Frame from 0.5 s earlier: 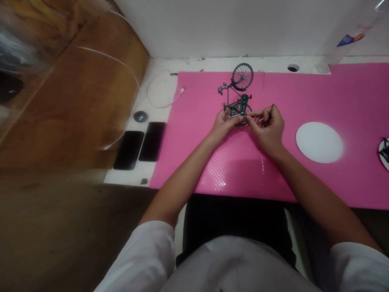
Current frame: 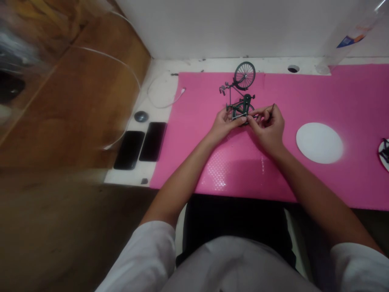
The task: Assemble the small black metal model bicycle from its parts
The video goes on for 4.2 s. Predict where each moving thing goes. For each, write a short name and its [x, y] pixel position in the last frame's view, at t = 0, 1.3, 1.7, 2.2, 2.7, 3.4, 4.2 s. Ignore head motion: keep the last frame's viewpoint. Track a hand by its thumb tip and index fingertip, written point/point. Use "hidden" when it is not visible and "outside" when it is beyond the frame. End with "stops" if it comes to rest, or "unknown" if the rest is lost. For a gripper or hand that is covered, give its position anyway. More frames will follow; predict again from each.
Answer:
small black metal model bicycle: [239, 97] [240, 94] [240, 95] [233, 93] [233, 93] [233, 93] [230, 94]
thin black mini screwdriver: [270, 113] [271, 114] [270, 112] [266, 129] [255, 127] [253, 126] [262, 112]
left hand: [247, 118]/[242, 111] [246, 118]/[242, 109] [248, 117]/[242, 110] [244, 113]/[238, 107] [245, 113]/[238, 107] [245, 112]/[238, 108] [242, 110]/[235, 106]
right hand: [247, 115]/[258, 116] [246, 114]/[258, 115] [246, 113]/[256, 113] [256, 152]/[270, 136] [250, 139]/[255, 132] [246, 133]/[251, 129] [247, 122]/[253, 118]

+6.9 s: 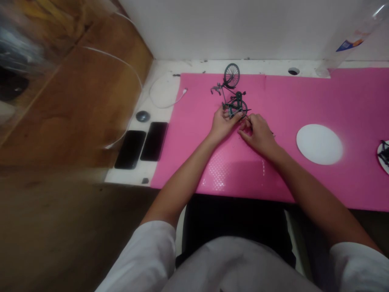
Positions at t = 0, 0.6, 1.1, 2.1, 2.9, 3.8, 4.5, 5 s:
small black metal model bicycle: [232, 94] [232, 93] [240, 95] [241, 92] [242, 93] [239, 95] [236, 105] [237, 112]
thin black mini screwdriver: [250, 125] [257, 118] [269, 115] [271, 118] [275, 116] [274, 113] [266, 112] [264, 114]
left hand: [244, 112]/[235, 107] [244, 111]/[236, 106] [248, 114]/[242, 110] [250, 115]/[243, 106] [253, 119]/[244, 109] [252, 118]/[243, 110] [248, 120]/[245, 114] [243, 117]/[239, 122]
right hand: [241, 131]/[246, 128] [243, 124]/[252, 123] [250, 116]/[258, 117] [252, 116]/[261, 120] [255, 116]/[264, 122] [253, 115]/[264, 118] [247, 117]/[257, 117] [245, 120]/[257, 120]

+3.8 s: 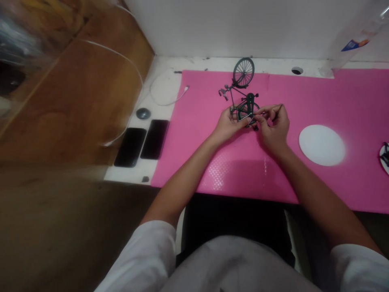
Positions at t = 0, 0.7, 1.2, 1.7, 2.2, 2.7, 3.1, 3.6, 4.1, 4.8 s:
small black metal model bicycle: [242, 94] [239, 104] [239, 111] [243, 108] [246, 109] [247, 110] [248, 110] [253, 111] [255, 116] [257, 115]
thin black mini screwdriver: [278, 113] [269, 112] [267, 113] [263, 113] [261, 116] [261, 116] [261, 116] [263, 118] [270, 114] [270, 115]
left hand: [255, 118]/[246, 109] [251, 120]/[247, 113] [245, 117]/[241, 121] [244, 124]/[243, 122] [243, 128]/[245, 128] [242, 129]/[243, 130] [242, 128]/[243, 129] [244, 125]/[245, 126] [246, 126]/[247, 130] [247, 127]/[246, 128]
right hand: [257, 114]/[267, 118] [250, 116]/[260, 117] [247, 119]/[259, 119] [247, 124]/[261, 122] [248, 127]/[260, 124] [248, 129]/[260, 124] [248, 128]/[260, 124] [247, 121]/[260, 123] [261, 109]/[258, 104] [262, 109]/[258, 110]

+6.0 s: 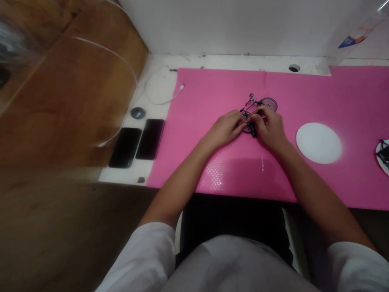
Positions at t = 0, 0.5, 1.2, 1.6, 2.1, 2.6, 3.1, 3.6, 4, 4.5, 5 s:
small black metal model bicycle: [253, 112] [253, 112] [253, 112] [253, 112] [253, 112] [253, 112] [254, 112] [251, 112] [247, 106] [245, 95] [245, 94]
left hand: [244, 125]/[243, 126] [244, 125]/[244, 127] [245, 125]/[245, 127] [245, 125]/[245, 127] [239, 124]/[244, 124] [235, 119]/[237, 124] [243, 125]/[242, 124] [244, 120]/[240, 118] [243, 118]/[238, 113] [244, 116]/[239, 110] [245, 115]/[237, 110]

